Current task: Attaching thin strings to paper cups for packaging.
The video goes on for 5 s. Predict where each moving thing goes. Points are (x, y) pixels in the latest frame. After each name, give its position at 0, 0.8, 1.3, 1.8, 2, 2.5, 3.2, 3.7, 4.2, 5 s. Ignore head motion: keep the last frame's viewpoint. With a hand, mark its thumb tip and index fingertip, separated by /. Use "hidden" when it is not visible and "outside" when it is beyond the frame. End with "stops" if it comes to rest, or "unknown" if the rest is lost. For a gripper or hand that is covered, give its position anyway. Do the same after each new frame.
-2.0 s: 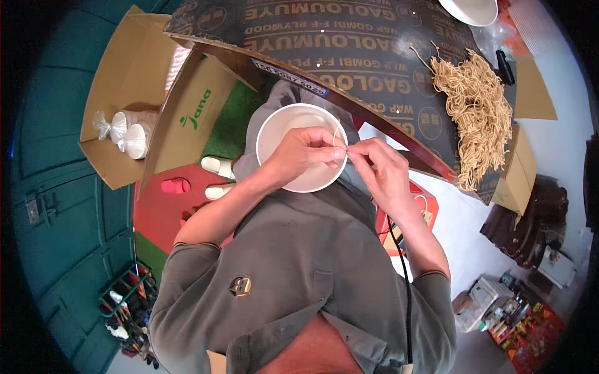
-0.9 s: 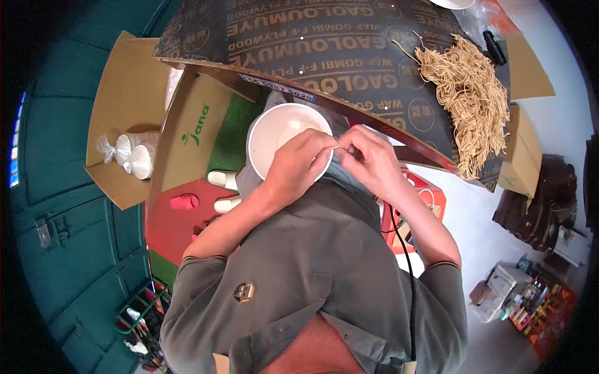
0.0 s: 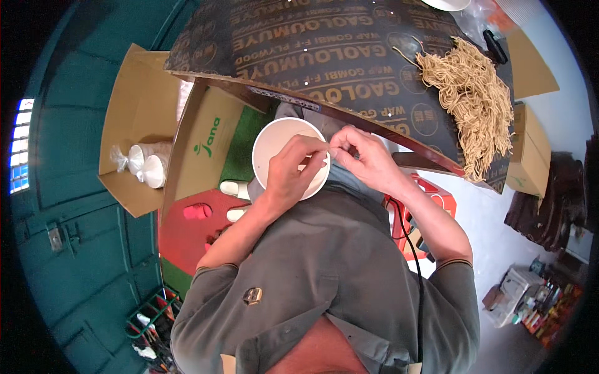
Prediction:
thin tan string: (328, 152) (327, 147) (331, 150) (335, 154) (337, 155) (335, 158) (341, 155) (341, 157) (343, 156) (347, 152)
left hand: (323, 156)/(324, 147) (321, 150)/(324, 139) (329, 158)/(325, 139) (327, 157)/(327, 152) (326, 156)/(327, 154) (323, 155)/(322, 150) (330, 158)/(333, 152) (330, 152)/(332, 147) (338, 157)/(340, 149) (340, 166)/(345, 151)
right hand: (334, 152)/(334, 146) (332, 149)/(326, 146) (335, 154)/(333, 157) (340, 151)/(337, 157) (345, 154)/(340, 161) (344, 159)/(342, 158) (348, 157)/(340, 161) (347, 162)/(342, 164) (349, 163)/(353, 157) (348, 159)/(352, 156)

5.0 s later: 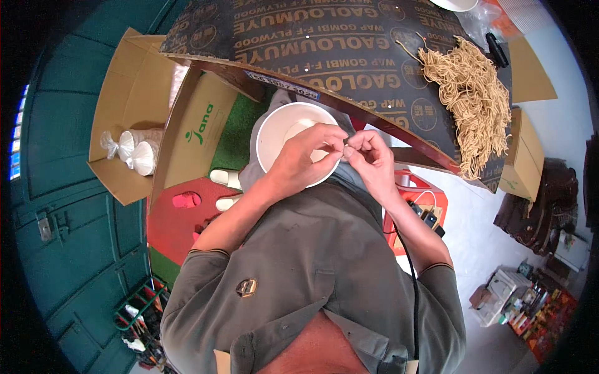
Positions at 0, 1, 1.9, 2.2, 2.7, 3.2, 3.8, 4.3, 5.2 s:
orange paper cup with white interior: (298, 143) (299, 145) (296, 142) (296, 142) (299, 143) (289, 148) (304, 149) (296, 144) (303, 155)
thin tan string: (344, 142) (342, 143) (335, 149) (339, 149) (344, 156) (342, 185) (307, 131) (300, 102) (317, 133)
left hand: (336, 157)/(342, 141) (337, 152)/(342, 129) (332, 155)/(334, 144) (330, 157)/(334, 150) (314, 143)/(319, 130) (264, 120)/(278, 105) (310, 119)/(318, 113) (303, 119)/(312, 104) (306, 121)/(317, 117)
right hand: (345, 149)/(348, 147) (349, 151)/(350, 146) (343, 148)/(338, 148) (344, 150)/(337, 149) (351, 158)/(342, 151) (382, 187)/(389, 177) (334, 82)/(333, 90) (321, 87)/(315, 85) (332, 106)/(328, 104)

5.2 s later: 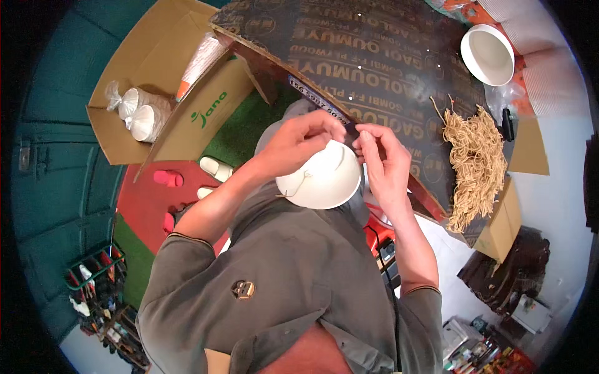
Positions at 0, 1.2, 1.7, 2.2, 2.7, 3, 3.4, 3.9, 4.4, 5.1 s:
orange paper cup with white interior: (319, 173) (324, 169) (327, 170) (327, 168) (321, 170) (319, 162) (312, 159) (311, 155) (313, 155) (304, 139)
thin tan string: (339, 157) (350, 139) (343, 143) (338, 157) (365, 154) (350, 160) (327, 165) (324, 163) (320, 161) (312, 165)
left hand: (332, 142)/(342, 142) (328, 144)/(340, 133) (340, 161)/(336, 156) (336, 162)/(333, 157) (320, 143)/(337, 129) (315, 142)/(329, 144) (303, 150)/(300, 124) (310, 164)/(314, 153) (314, 165)/(315, 158) (302, 164)/(302, 154)
right hand: (361, 137)/(356, 133) (350, 155)/(354, 153) (354, 143)/(356, 144) (359, 164)/(352, 152) (376, 152)/(383, 131) (368, 157)/(369, 150) (339, 165)/(336, 158) (337, 165)/(335, 157) (325, 166)/(325, 149) (323, 159)/(324, 157)

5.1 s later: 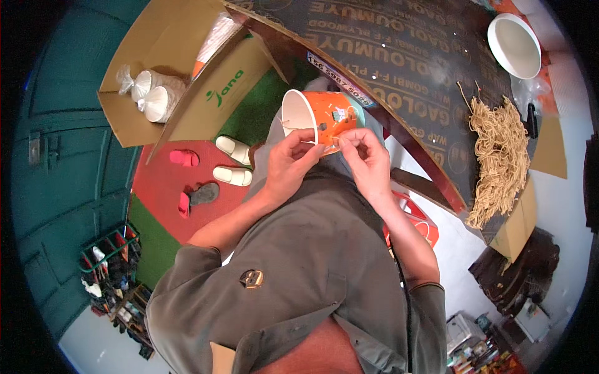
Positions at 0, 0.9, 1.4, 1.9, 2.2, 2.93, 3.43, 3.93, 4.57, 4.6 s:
orange paper cup with white interior: (322, 120) (329, 126) (330, 126) (329, 126) (329, 125) (330, 128) (332, 135) stops
left hand: (319, 146)/(319, 135) (327, 149)/(329, 128) (329, 150)/(332, 131) (330, 151)/(335, 141) (329, 149)/(334, 139) (333, 155)/(337, 139) (330, 150)/(337, 146) (323, 146)/(326, 144) (327, 156)/(328, 148) (327, 157)/(328, 147)
right hand: (342, 141)/(342, 139) (344, 144)/(350, 142) (348, 148)/(354, 144) (347, 148)/(353, 144) (344, 146)/(347, 138) (345, 148)/(350, 145) (345, 151)/(351, 149) (347, 155)/(348, 145) (337, 156)/(341, 149) (336, 156)/(341, 149)

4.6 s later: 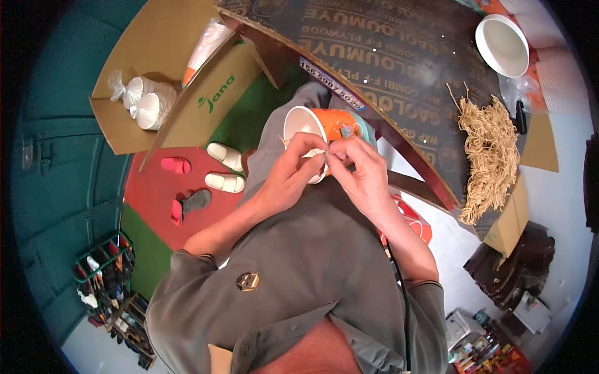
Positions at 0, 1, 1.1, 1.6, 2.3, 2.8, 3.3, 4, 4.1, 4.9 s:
orange paper cup with white interior: (324, 137) (410, 42) (420, 46) (434, 98) (456, 105) (474, 106) (474, 116) stops
thin tan string: (327, 151) (452, 56) (460, 61) (448, 82) (464, 59) (481, 84) (483, 93) (481, 99) (481, 100) (477, 96)
left hand: (321, 159)/(322, 150) (455, 51)/(451, 40) (465, 59)/(464, 43) (455, 63)/(448, 58) (459, 59)/(457, 57) (468, 63)/(469, 58) (474, 68)/(473, 64) (478, 72)/(478, 64) (477, 72)/(477, 64) (473, 72)/(475, 63)
right hand: (331, 158)/(335, 151) (459, 52)/(458, 52) (468, 54)/(466, 53) (465, 56)/(462, 57) (455, 77)/(464, 87) (496, 70)/(489, 70) (489, 78)/(488, 70) (490, 68)/(487, 68) (489, 70)/(485, 70) (486, 76)/(484, 76)

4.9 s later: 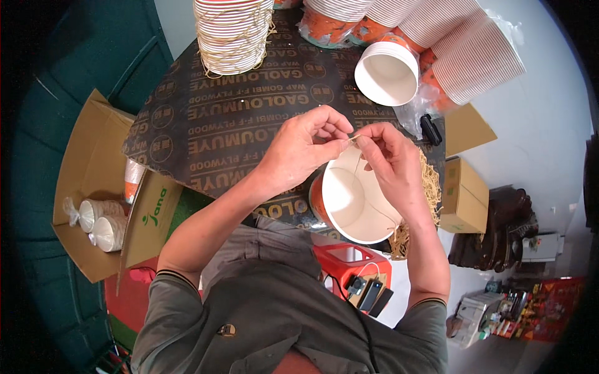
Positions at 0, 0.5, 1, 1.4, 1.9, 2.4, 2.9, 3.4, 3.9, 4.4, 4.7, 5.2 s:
orange paper cup with white interior: (359, 192) (357, 192) (359, 193) (358, 190) (359, 190) (360, 191) (359, 191) (365, 200) (371, 168) (358, 160) (348, 160) (321, 142)
thin tan string: (357, 165) (360, 166) (359, 176) (359, 181) (371, 185) (368, 179) (352, 172) (373, 146) (374, 107) (327, 160) (319, 158) (269, 139)
left hand: (346, 144)/(347, 133) (343, 143)/(343, 133) (343, 150)/(346, 142) (330, 141)/(332, 137) (316, 137)/(317, 136) (336, 141)/(336, 138) (331, 151)/(332, 140) (327, 167)/(322, 163) (320, 173)/(323, 170) (323, 185)/(329, 179) (310, 186)/(320, 180) (316, 180)/(329, 169)
right hand: (361, 141)/(361, 139) (364, 137)/(354, 144) (357, 140)/(350, 150) (361, 146)/(349, 143) (376, 156)/(369, 146) (361, 150)/(357, 140) (341, 146)/(341, 147) (383, 130)/(370, 118) (375, 76)/(375, 68) (336, 187)/(346, 182) (331, 186)/(338, 185) (331, 195)/(338, 193)

